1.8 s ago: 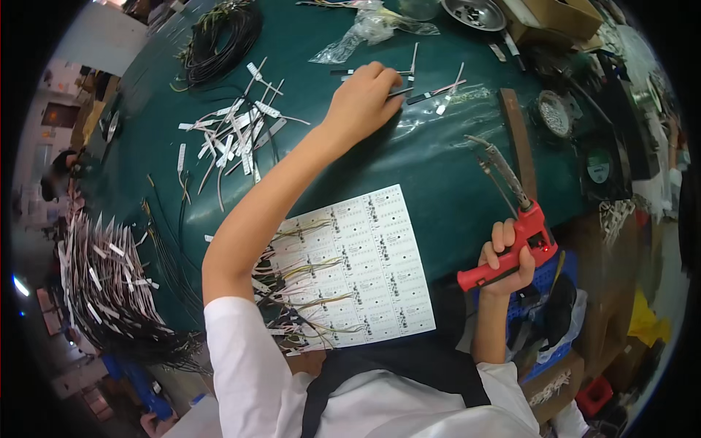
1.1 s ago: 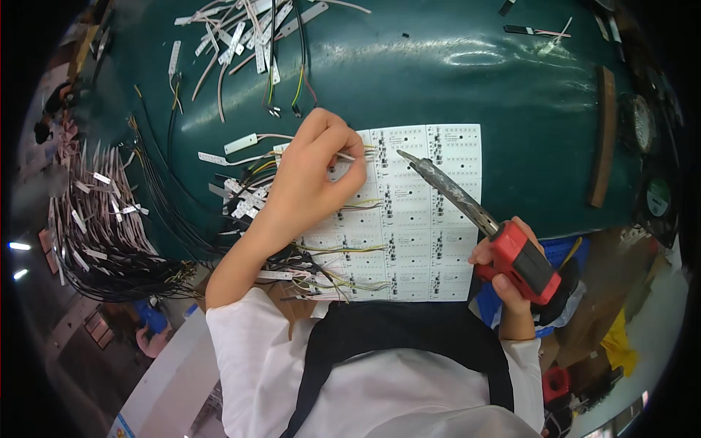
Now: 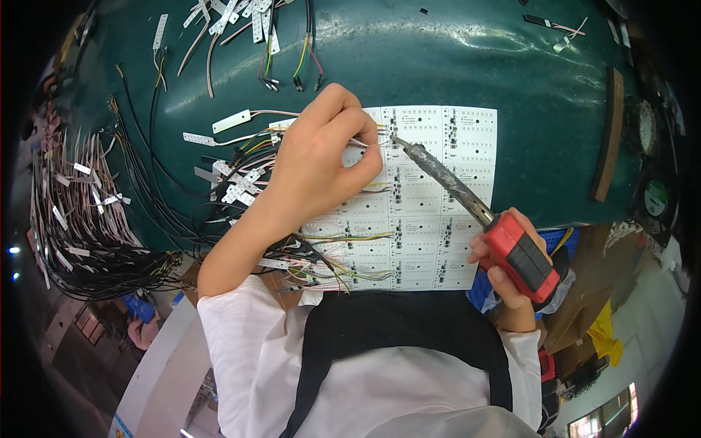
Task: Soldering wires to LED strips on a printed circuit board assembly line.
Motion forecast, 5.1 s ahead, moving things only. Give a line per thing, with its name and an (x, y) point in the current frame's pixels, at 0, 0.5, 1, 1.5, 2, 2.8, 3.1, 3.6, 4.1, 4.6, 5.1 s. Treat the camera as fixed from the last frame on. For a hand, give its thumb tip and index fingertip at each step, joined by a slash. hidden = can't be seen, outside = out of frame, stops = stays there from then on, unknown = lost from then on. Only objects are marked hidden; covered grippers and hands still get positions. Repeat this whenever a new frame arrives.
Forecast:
red soldering gun: (510, 246) (503, 246) (555, 250) (502, 229) (510, 234) (582, 287) (570, 274) (540, 285) (481, 300) (471, 300) (477, 296)
black LED strip with wires: (537, 20) (537, 20) (537, 20) (537, 20) (537, 20) (556, 9) (565, 5) hidden hidden hidden hidden
black LED strip with wires: hidden hidden hidden hidden hidden hidden outside (332, 26) stops
left hand: (368, 146)/(363, 140) (369, 148)/(363, 140) (365, 147)/(358, 138) (365, 146)/(359, 138) (365, 145)/(358, 137) (564, 20)/(554, 8) (547, 12)/(544, 1) (369, 135)/(403, 123) (359, 208)/(382, 198) stops
right hand: (489, 270)/(498, 208) (482, 267)/(492, 210) (537, 276)/(553, 207) (487, 258)/(493, 199) (493, 260)/(500, 198) (566, 302)/(575, 262) (555, 293)/(562, 252) (522, 309)/(539, 240) (457, 313)/(477, 269) (447, 313)/(468, 268) (454, 308)/(474, 263)

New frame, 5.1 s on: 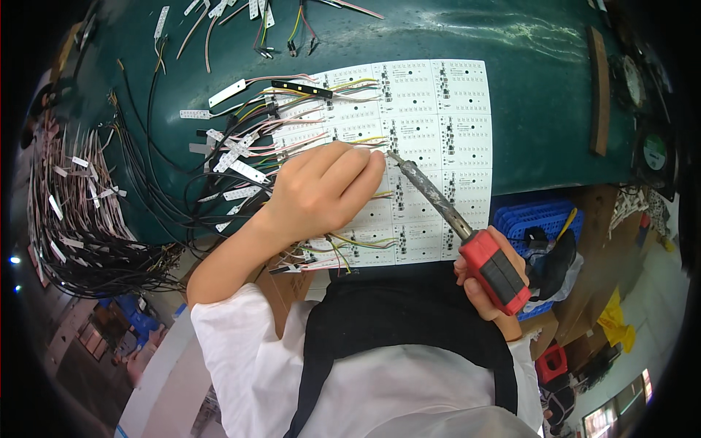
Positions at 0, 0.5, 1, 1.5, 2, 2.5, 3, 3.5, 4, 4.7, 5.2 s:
red soldering gun: (489, 263) (503, 262) (545, 225) (521, 266) (493, 275) (486, 276) (484, 279) (535, 250) (556, 251) (547, 263) (501, 296)
white circuit board panel: (388, 162) (388, 162) (385, 142) stops
black LED strip with wires: outside outside outside (362, 46) hidden hidden hidden hidden hidden hidden hidden
black LED strip with wires: hidden hidden hidden hidden hidden hidden hidden hidden outside (440, 52) hidden
left hand: (356, 173)/(376, 154) (354, 175)/(375, 153) (365, 98)/(373, 88) (362, 47)/(368, 38) (364, 196)/(379, 180) (367, 194)/(378, 182) (361, 202)/(382, 182) (366, 200)/(375, 189) outside (413, 59)/(442, 55) (375, 244)/(395, 231)
right hand: (466, 280)/(481, 227) (475, 287)/(493, 229) (524, 249)/(526, 179) (502, 292)/(505, 229) (471, 292)/(484, 243) (465, 289)/(480, 244) (462, 298)/(474, 249) (518, 278)/(535, 207) (543, 273)/(556, 215) (535, 286)/(539, 229) (482, 311)/(491, 266)

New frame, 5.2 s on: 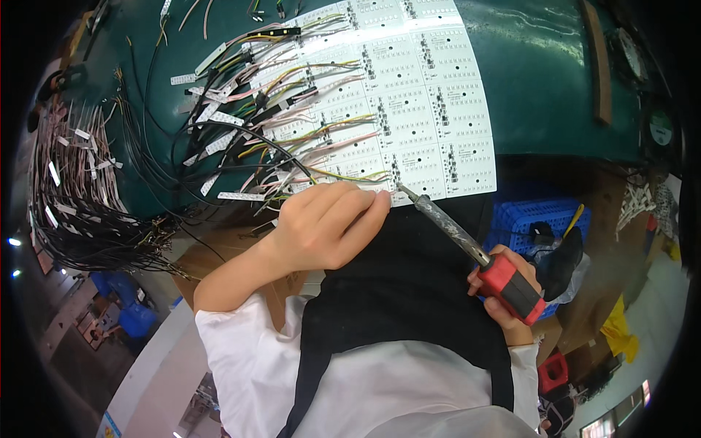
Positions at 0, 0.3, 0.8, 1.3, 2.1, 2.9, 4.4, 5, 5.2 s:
red soldering gun: (505, 280) (497, 283) (495, 287) (491, 288) (496, 284) (589, 168) (597, 130) (568, 116) (539, 106)
white LED strip with wires: hidden hidden hidden hidden hidden outside outside outside (218, 11)
left hand: (361, 210)/(382, 193) (364, 202)/(382, 187) (364, 201)/(382, 187) (367, 202)/(379, 192) (367, 202)/(382, 193) (334, 190)/(339, 178) outside (320, 38)/(339, 17) (323, 51)/(337, 31)
right hand: (483, 298)/(494, 244) (474, 302)/(490, 253) (468, 303)/(482, 256) (469, 303)/(483, 260) (469, 303)/(485, 257) (586, 203)/(583, 120) (598, 155)/(584, 95) (569, 145)/(540, 79) (528, 141)/(505, 76)

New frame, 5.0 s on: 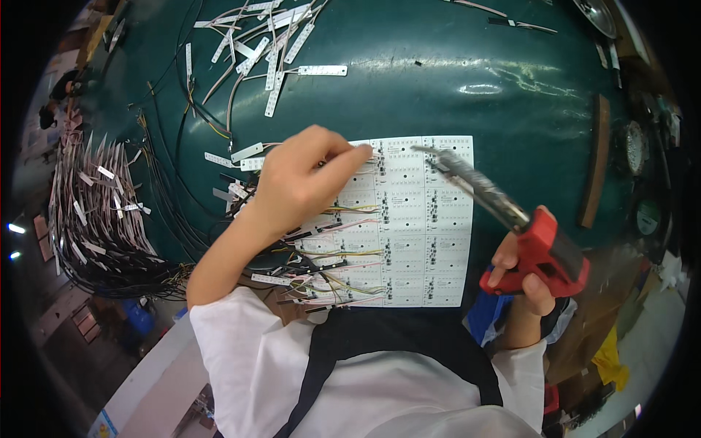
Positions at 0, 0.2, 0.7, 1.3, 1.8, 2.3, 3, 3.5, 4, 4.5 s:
red soldering gun: (541, 246) (517, 241) (500, 219) (494, 229) (496, 225) (493, 226) (531, 256) (539, 262) (529, 271) (489, 266)
white LED strip with wires: hidden hidden hidden hidden hidden hidden hidden (332, 78) (350, 55) (278, 158)
white LED strip with wires: (323, 70) (323, 70) (323, 70) (323, 70) (323, 70) (323, 70) (334, 94) (342, 113) (341, 91) (339, 69)
right hand: (529, 280)/(530, 200) (497, 277)/(498, 202) (481, 251)/(485, 184) (476, 257)/(479, 197) (475, 252)/(482, 191) (473, 255)/(479, 194) (515, 283)/(517, 233) (523, 285)/(523, 241) (509, 292)/(526, 229) (471, 286)/(481, 230)

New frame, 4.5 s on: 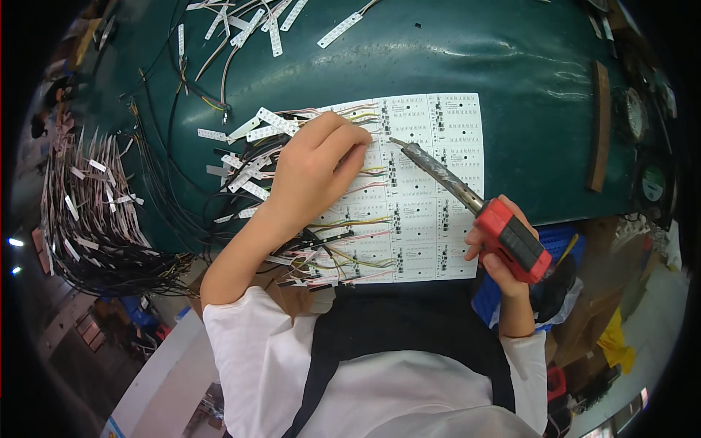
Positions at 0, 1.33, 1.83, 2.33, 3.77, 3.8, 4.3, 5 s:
red soldering gun: (504, 231) (501, 226) (499, 232) (496, 236) (546, 238) (547, 239) (512, 282) (472, 268)
white LED strip with wires: (340, 30) (340, 30) (340, 30) (340, 30) (371, 5) outside (341, 141) hidden
right hand: (487, 253)/(493, 194) (484, 250)/(487, 193) (482, 254)/(485, 198) (479, 254)/(486, 200) (528, 259)/(539, 197) (527, 261)/(538, 198) (491, 303)/(505, 245) (447, 282)/(467, 236)

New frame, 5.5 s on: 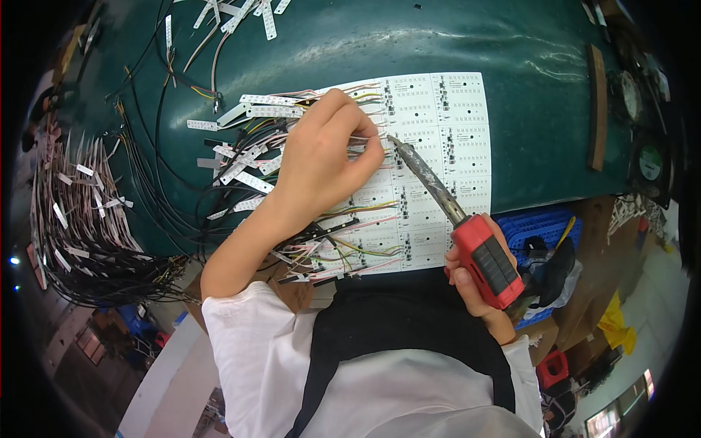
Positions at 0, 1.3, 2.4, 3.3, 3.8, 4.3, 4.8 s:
red soldering gun: (482, 250) (510, 263) (502, 257) (475, 262) (475, 264) (518, 249) (514, 245)
white LED strip with wires: hidden hidden (249, 134) (271, 160) (270, 156) (271, 151) (272, 171)
left hand: (371, 142)/(363, 136) (372, 141)/(367, 137) (352, 137)/(354, 124) (363, 171)/(368, 165) (365, 171)/(371, 162) (365, 169)/(370, 163) outside
right hand: (455, 266)/(471, 216) (480, 283)/(497, 227) (479, 278)/(495, 219) (452, 276)/(468, 230) (453, 279)/(467, 234) (498, 275)/(509, 214) (493, 267)/(506, 209)

